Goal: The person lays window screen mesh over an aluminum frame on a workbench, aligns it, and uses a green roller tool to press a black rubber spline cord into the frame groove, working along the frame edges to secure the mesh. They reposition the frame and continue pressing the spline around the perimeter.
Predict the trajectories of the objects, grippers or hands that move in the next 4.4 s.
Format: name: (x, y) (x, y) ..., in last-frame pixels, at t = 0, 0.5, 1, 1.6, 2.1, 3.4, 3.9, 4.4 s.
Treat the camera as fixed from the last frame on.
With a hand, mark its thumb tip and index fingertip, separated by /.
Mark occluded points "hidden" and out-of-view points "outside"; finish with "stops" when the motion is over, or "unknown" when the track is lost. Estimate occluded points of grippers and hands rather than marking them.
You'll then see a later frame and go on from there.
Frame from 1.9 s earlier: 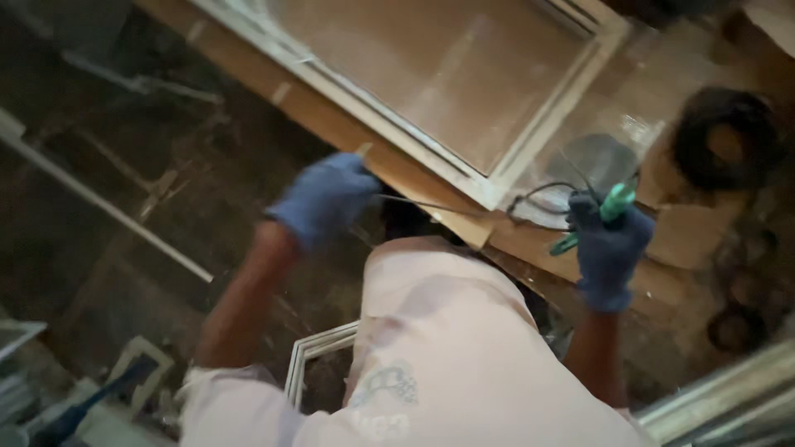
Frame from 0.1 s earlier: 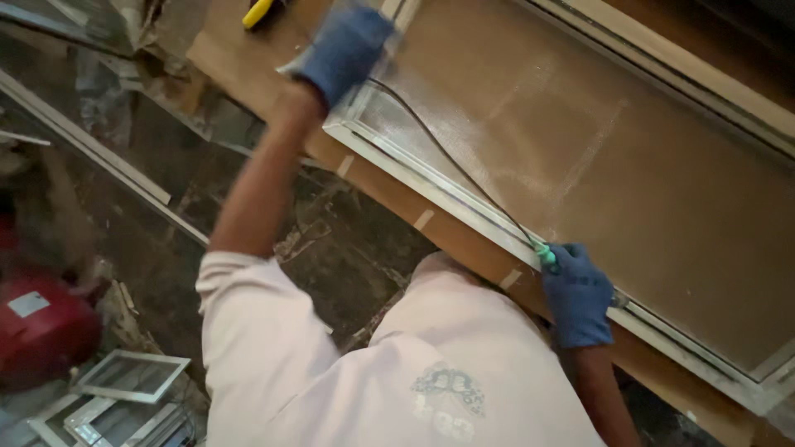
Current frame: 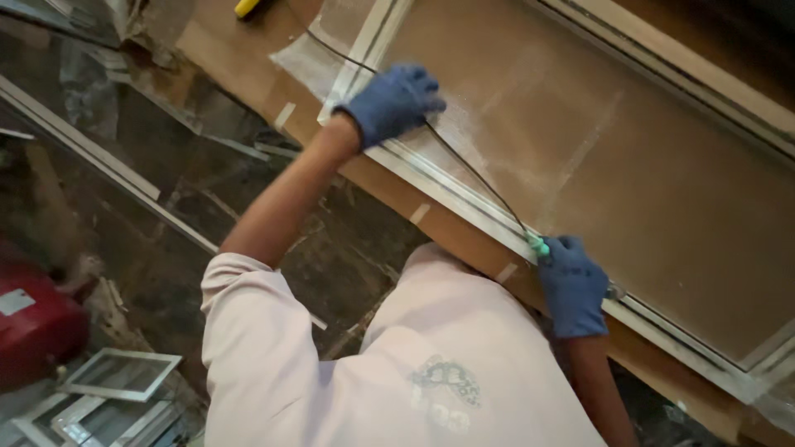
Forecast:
green spline roller tool: (542, 248) (547, 247) (544, 246) (595, 327) (635, 340) outside hidden hidden
black rubber spline cord: (425, 122) (392, 140) (364, 122) (421, 133) (449, 125) (604, 314) (744, 371) (733, 263)
left hand: (417, 121)/(429, 112) (382, 140)/(391, 136) (358, 120)/(358, 113) (431, 156)/(439, 144) (494, 220)/(501, 215) (608, 331)/(619, 323) (527, 280)/(530, 282) (564, 245)/(582, 211)
right hand: (543, 248)/(544, 245) (547, 243)/(550, 241) (542, 243)/(546, 239) (616, 306)/(588, 294) (606, 356)/(597, 344) outside unknown

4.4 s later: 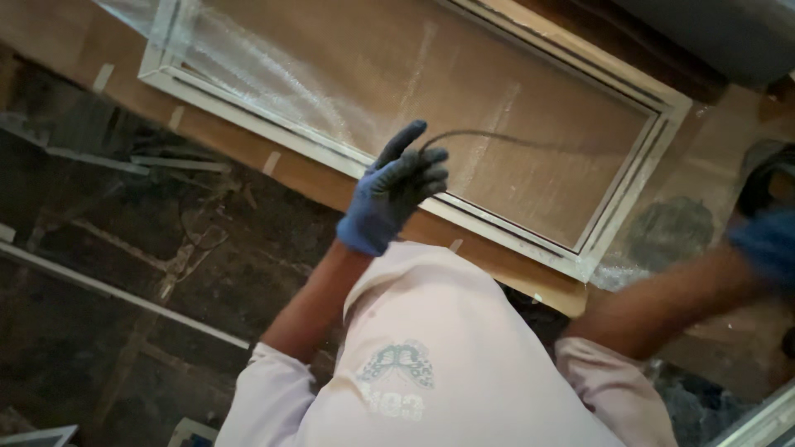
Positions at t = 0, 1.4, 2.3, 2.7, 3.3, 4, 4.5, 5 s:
green spline roller tool: hidden (513, 246) (448, 187) (444, 173) (445, 164) (397, 134) (449, 196) (451, 196)
black rubber spline cord: (534, 143) (384, 72) (380, 70) (385, 72) (385, 72) (385, 72) (391, 85) (389, 87)
left hand: (405, 157)/(416, 125) (390, 198)/(388, 191) (385, 187)/(386, 185) (379, 231)/(386, 216) (388, 215)/(387, 203) (389, 210)/(392, 201) (402, 166)/(403, 166) (395, 176)/(396, 179)

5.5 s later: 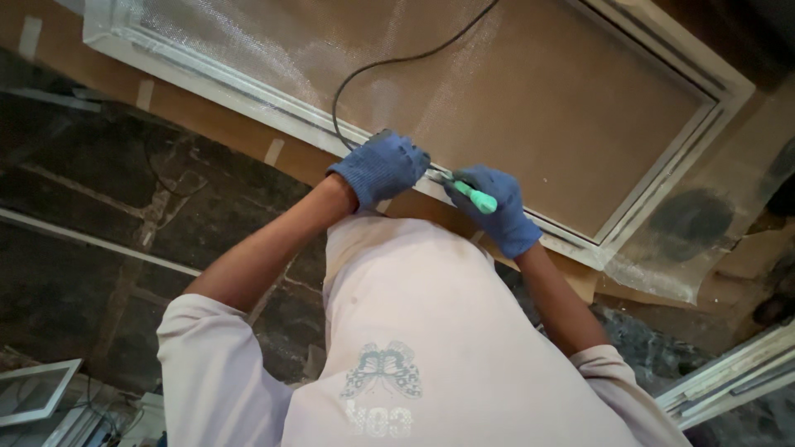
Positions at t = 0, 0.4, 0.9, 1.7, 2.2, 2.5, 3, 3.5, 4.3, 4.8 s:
green spline roller tool: (472, 195) (471, 191) (442, 180) (468, 176) (459, 179) (459, 177) (457, 174) (459, 177) (481, 184) (517, 196)
black rubber spline cord: (410, 58) (412, 59) (407, 53) (411, 44) (410, 40) (410, 40) (420, 13) (419, 23) (422, 25) (400, 28)
left hand: (415, 167)/(412, 167) (418, 168)/(415, 166) (421, 167)/(419, 165) (383, 110)/(354, 126) (366, 117)/(349, 136) (357, 108)/(329, 119) (352, 99)/(343, 107) (363, 113)/(353, 113) (362, 112)/(353, 111) (357, 111)/(348, 108)
right hand: (448, 188)/(454, 178) (445, 186)/(450, 176) (436, 178)/(440, 173) (442, 177)/(449, 169) (437, 179)/(445, 168) (436, 176)/(442, 168) (436, 178)/(442, 167) (432, 178)/(440, 170) (451, 186)/(459, 175) (482, 194)/(495, 193)

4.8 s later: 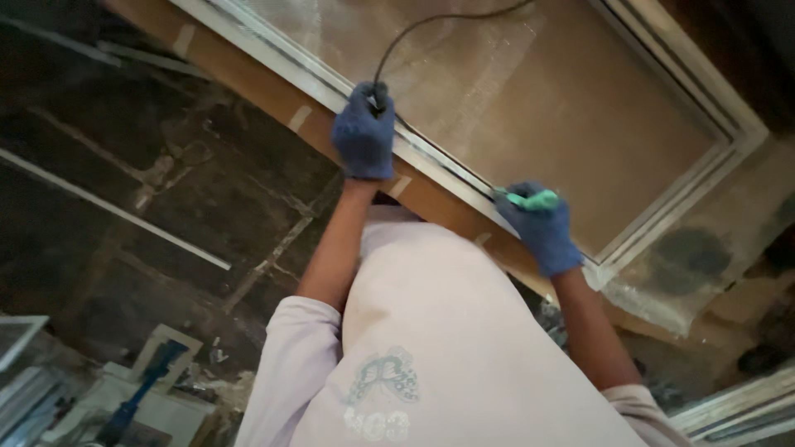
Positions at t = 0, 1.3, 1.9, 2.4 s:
green spline roller tool: (528, 201) (534, 231) (506, 200) (511, 222)
black rubber spline cord: (441, 17) outside stops
left hand: (385, 94)/(376, 88) (435, 173)/(429, 173) (316, 75)/(290, 75) (385, 118)/(391, 143)
right hand: (494, 194)/(506, 195) (501, 237)/(496, 221) (501, 195)/(486, 177) (504, 226)/(496, 209)

